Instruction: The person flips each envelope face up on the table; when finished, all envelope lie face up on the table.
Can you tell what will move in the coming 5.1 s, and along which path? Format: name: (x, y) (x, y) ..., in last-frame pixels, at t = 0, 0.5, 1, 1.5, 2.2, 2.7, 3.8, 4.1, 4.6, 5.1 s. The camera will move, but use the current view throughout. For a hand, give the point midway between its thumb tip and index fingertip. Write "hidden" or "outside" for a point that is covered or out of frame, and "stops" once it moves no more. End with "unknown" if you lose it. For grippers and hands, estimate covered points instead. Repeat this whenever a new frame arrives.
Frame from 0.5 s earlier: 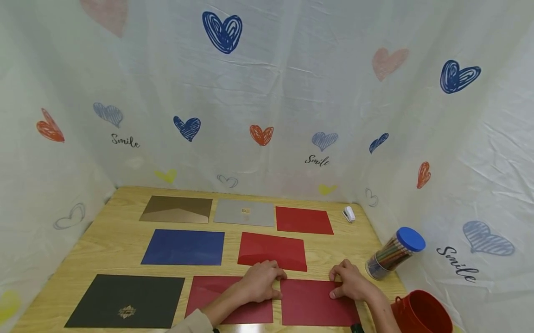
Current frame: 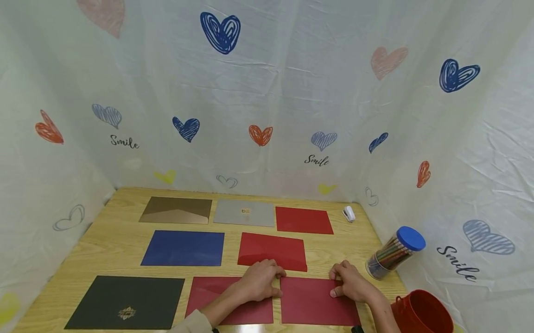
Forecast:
dark red envelope: (318, 301) (317, 299) (316, 296) (315, 294) (309, 290) (306, 286) (301, 254) (300, 256) (306, 280) (314, 297)
left hand: (282, 291) (281, 288) (281, 287) (281, 286) (274, 281) (269, 275) (264, 254) (264, 251) (271, 267) (278, 281)
right hand: (330, 291) (329, 289) (328, 285) (330, 281) (340, 276) (335, 272) (335, 255) (335, 257) (337, 263) (341, 280)

